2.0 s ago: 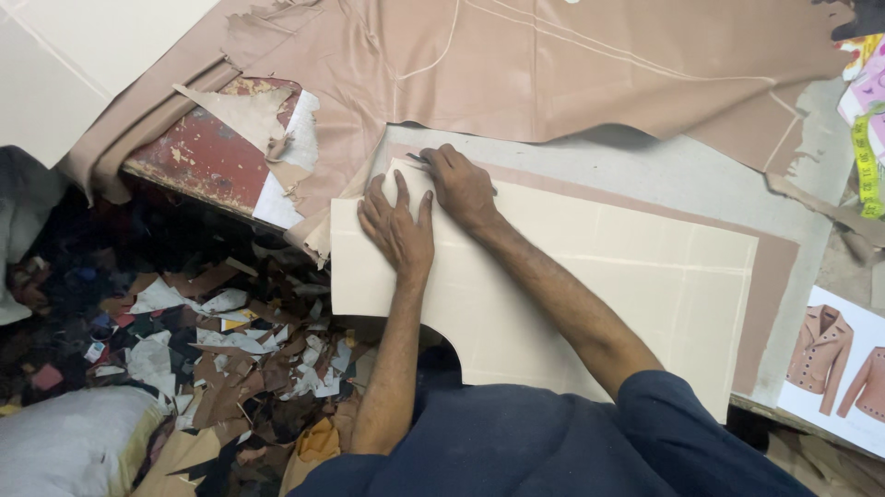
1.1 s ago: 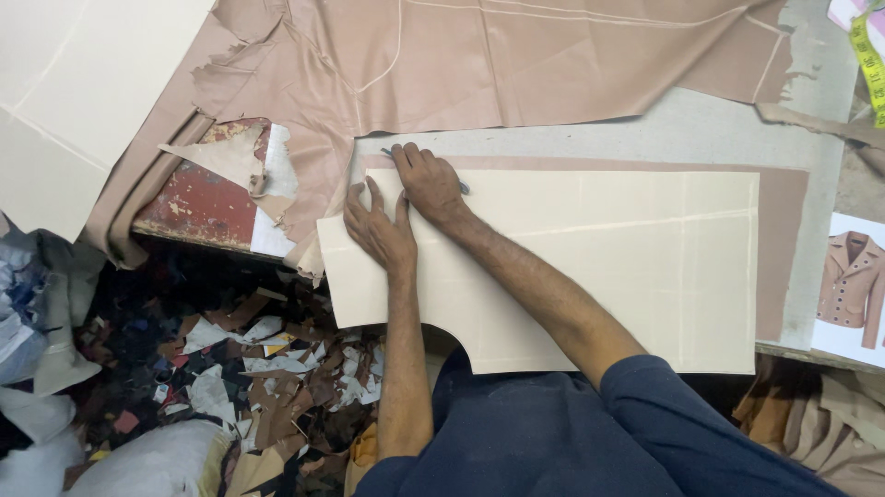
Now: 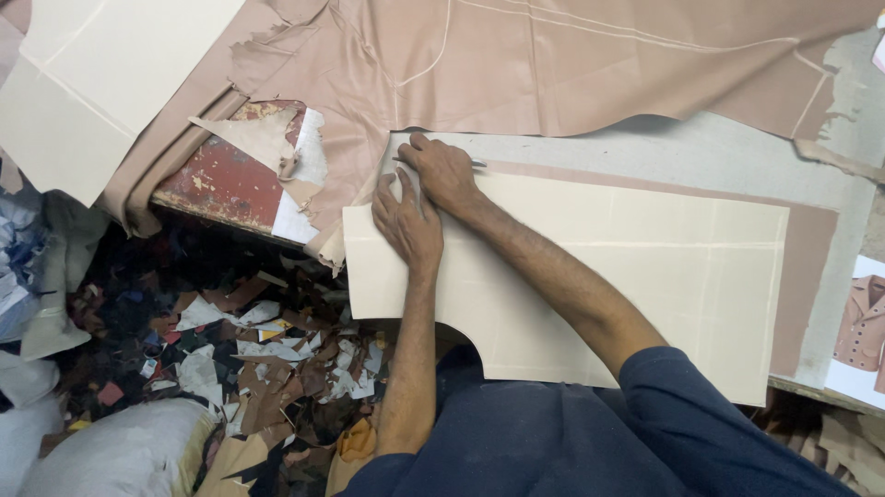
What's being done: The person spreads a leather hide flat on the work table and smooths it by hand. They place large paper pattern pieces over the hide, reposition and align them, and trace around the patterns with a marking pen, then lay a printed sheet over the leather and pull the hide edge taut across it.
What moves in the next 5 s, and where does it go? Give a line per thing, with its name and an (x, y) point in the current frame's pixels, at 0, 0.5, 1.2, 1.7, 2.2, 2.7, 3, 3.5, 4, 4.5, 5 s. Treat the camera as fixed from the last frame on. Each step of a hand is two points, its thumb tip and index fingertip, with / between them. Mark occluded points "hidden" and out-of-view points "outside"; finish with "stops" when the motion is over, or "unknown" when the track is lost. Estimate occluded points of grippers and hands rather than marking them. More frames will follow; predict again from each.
cream paper pattern piece: (567, 276) (567, 276) (567, 276) (567, 276) (567, 276) (567, 276) (567, 276) (582, 287) outside outside outside
blue pen-like cutter: (440, 162) (475, 168) (722, 204) (818, 221) outside outside outside (787, 393) (880, 401) outside outside
cut tan leather panel: (802, 283) (802, 283) (802, 283) (802, 283) (802, 283) (802, 283) (802, 283) (802, 283) (802, 283) (664, 269) (677, 269)
thin tan leather strip: hidden hidden (587, 179) (587, 179) (587, 179) (737, 181) outside stops
left hand: (426, 192)/(400, 166) (423, 188)/(401, 166) (417, 186)/(395, 167) (419, 187)/(394, 171) (423, 185)/(399, 168) (440, 182)/(396, 159) (434, 183)/(388, 162) (439, 193)/(405, 165) (415, 216)/(383, 212) (585, 204)/(574, 206) (637, 265)/(619, 239)
right hand: (405, 163)/(403, 154) (444, 174)/(436, 163) (681, 205)/(667, 194) (775, 221)/(762, 209) outside outside outside (774, 382)/(762, 389) outside outside outside

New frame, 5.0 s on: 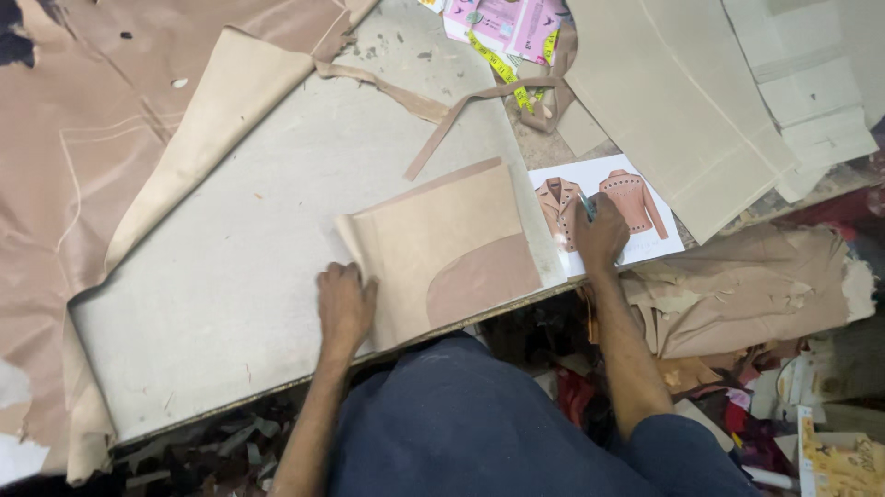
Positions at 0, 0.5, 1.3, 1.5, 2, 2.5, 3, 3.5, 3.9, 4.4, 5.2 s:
cream paper pattern piece: (671, 97) (671, 97) (671, 97) (671, 97) (671, 97) (671, 97) (671, 97) (671, 97) (671, 97) (664, 67) (543, 129)
blue pen-like cutter: (588, 207) (592, 203) (336, 65) (401, 80) (547, 167) (577, 247) (590, 276) (635, 278) (679, 225) (731, 259) (674, 215)
large tan leather hide: (124, 138) (124, 138) (119, 130) (118, 123) (170, 140) (196, 221) (221, 229) (235, 229) (225, 218) (206, 215) (206, 215)
cut tan leather panel: (440, 248) (701, 10) (670, 40) stops
left hand: (384, 274)/(362, 261) (627, 23)/outside (24, 317)/outside (25, 299)/outside (21, 323)/(5, 343) (15, 425)/outside (17, 461)/outside (279, 234)/(207, 229) (564, 244)/(541, 188) (486, 247)/(468, 223) (398, 261)/(358, 248)
right hand: (578, 199)/(589, 205) (584, 198)/(595, 199) (347, 71)/(341, 52) (414, 82)/(409, 73) (552, 176)/(546, 156) (590, 247)/(574, 226) (594, 286)/(598, 251) (634, 276)/(648, 282) (671, 228)/(687, 215) (727, 198)/(724, 200) (619, 217)/(611, 208)

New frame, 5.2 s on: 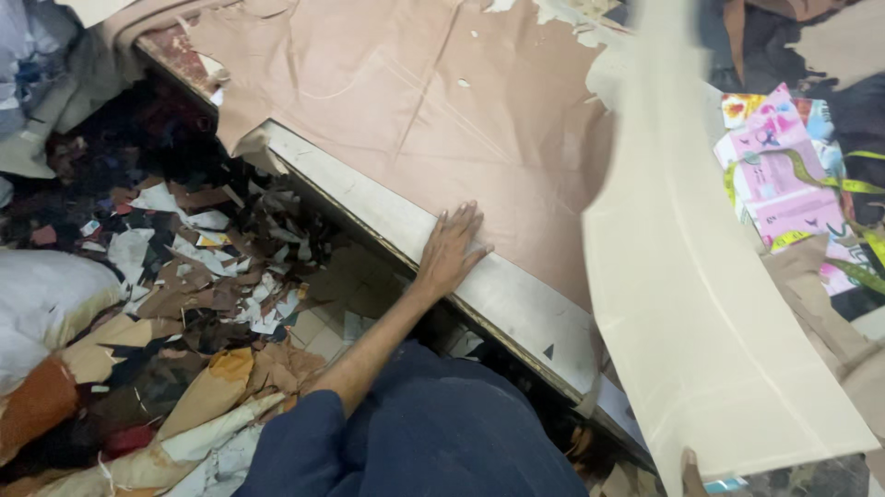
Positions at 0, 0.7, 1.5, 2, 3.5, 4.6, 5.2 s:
cream paper pattern piece: (698, 297) (490, 255) (459, 235) (451, 235) (415, 226) (409, 237) (411, 236)
blue pen-like cutter: (725, 485) (611, 369) (592, 376) (591, 381) (548, 378) (527, 396) (522, 392)
left hand: (489, 248)/(478, 211) (263, 138)/(265, 109) (356, 173)/(313, 124) (356, 173)/(313, 123) (348, 183)/(350, 112) stops
right hand: (675, 427)/(677, 414) (579, 359)/(588, 351) (557, 357)/(577, 343) (558, 352)/(571, 355) (527, 361)/(568, 352) (507, 373)/(547, 371) (509, 382)/(552, 378)

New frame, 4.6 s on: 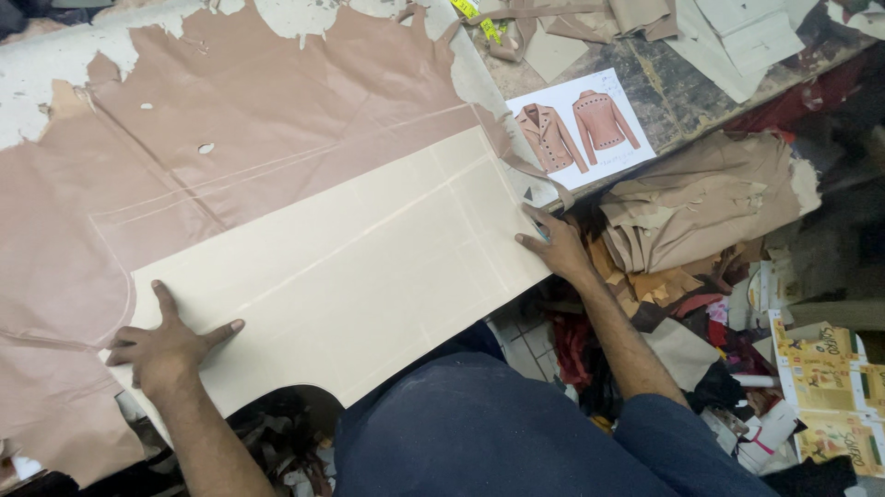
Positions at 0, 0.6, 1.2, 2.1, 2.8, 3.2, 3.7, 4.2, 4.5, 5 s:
cream paper pattern piece: (346, 276) (345, 274) (355, 262) (346, 255) (346, 255) (346, 255) (346, 255) (343, 262) stops
blue pen-like cutter: (542, 231) (537, 234) (443, 215) (167, 279) (69, 302) (64, 276) (118, 266) (204, 236) stops
left hand: (244, 328)/(157, 288) (248, 325)/(157, 282) (249, 305)/(152, 278) (236, 300)/(140, 317) (233, 301)/(149, 321) (240, 300)/(151, 316) (243, 298)/(152, 315) (242, 305)/(144, 323) (247, 306)/(151, 324) (249, 307)/(154, 325)
right hand: (517, 238)/(527, 205) (526, 240)/(535, 204) (446, 220)/(442, 208) (186, 273)/(155, 283) (133, 346)/(119, 355) (129, 316)/(117, 329) (116, 287)/(98, 290) (203, 261)/(190, 229) stops

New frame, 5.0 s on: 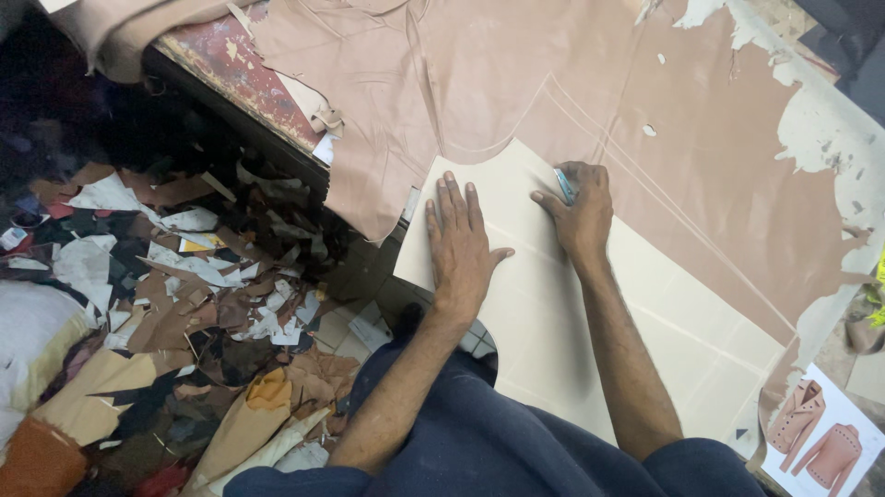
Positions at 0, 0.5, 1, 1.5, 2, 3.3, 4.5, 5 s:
blue pen-like cutter: (564, 185) (565, 188) (560, 189) (552, 207) (489, 177) (565, 118) (551, 80) (580, 118)
left hand: (515, 254)/(466, 186) (515, 257)/(465, 188) (511, 255)/(466, 187) (510, 255)/(497, 185) (506, 258)/(473, 184) (511, 261)/(455, 186) (508, 264)/(451, 189) (499, 256)/(457, 177)
right hand: (535, 195)/(563, 169) (534, 197)/(561, 172) (534, 198)/(560, 176) (536, 209)/(554, 184) (498, 194)/(493, 170) (518, 164)/(507, 155) (551, 71)/(547, 75) (560, 104)/(553, 90)

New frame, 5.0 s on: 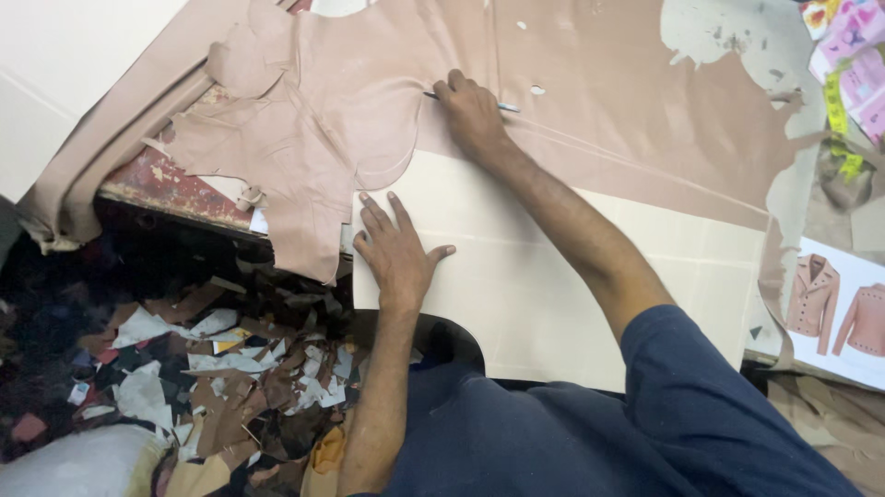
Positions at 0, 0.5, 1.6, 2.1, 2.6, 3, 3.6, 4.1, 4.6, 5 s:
cream paper pattern piece: (553, 269) (553, 269) (548, 277) (560, 280) (563, 246) (557, 243) (549, 233) (554, 235) (560, 242) (558, 243)
blue pen-like cutter: (470, 101) (585, 208) (683, 265) (692, 262) (692, 240) (690, 239) (687, 244) (685, 244) (568, 174) (467, 106)
left hand: (453, 249)/(385, 195) (445, 252)/(382, 197) (435, 231)/(403, 180) (416, 188)/(392, 171) (417, 115)/(417, 103) (410, 107)/(414, 96) (411, 112)/(416, 106) (415, 112)/(415, 103) (440, 130)/(424, 104) (442, 137)/(426, 112)
right hand: (446, 96)/(436, 87) (584, 214)/(592, 196) (672, 261)/(708, 247) (673, 258)/(707, 243) (676, 234)/(712, 222) (669, 232)/(706, 219) (667, 238)/(707, 221) (664, 242)/(705, 223) (568, 184)/(564, 167) (438, 100)/(436, 94)

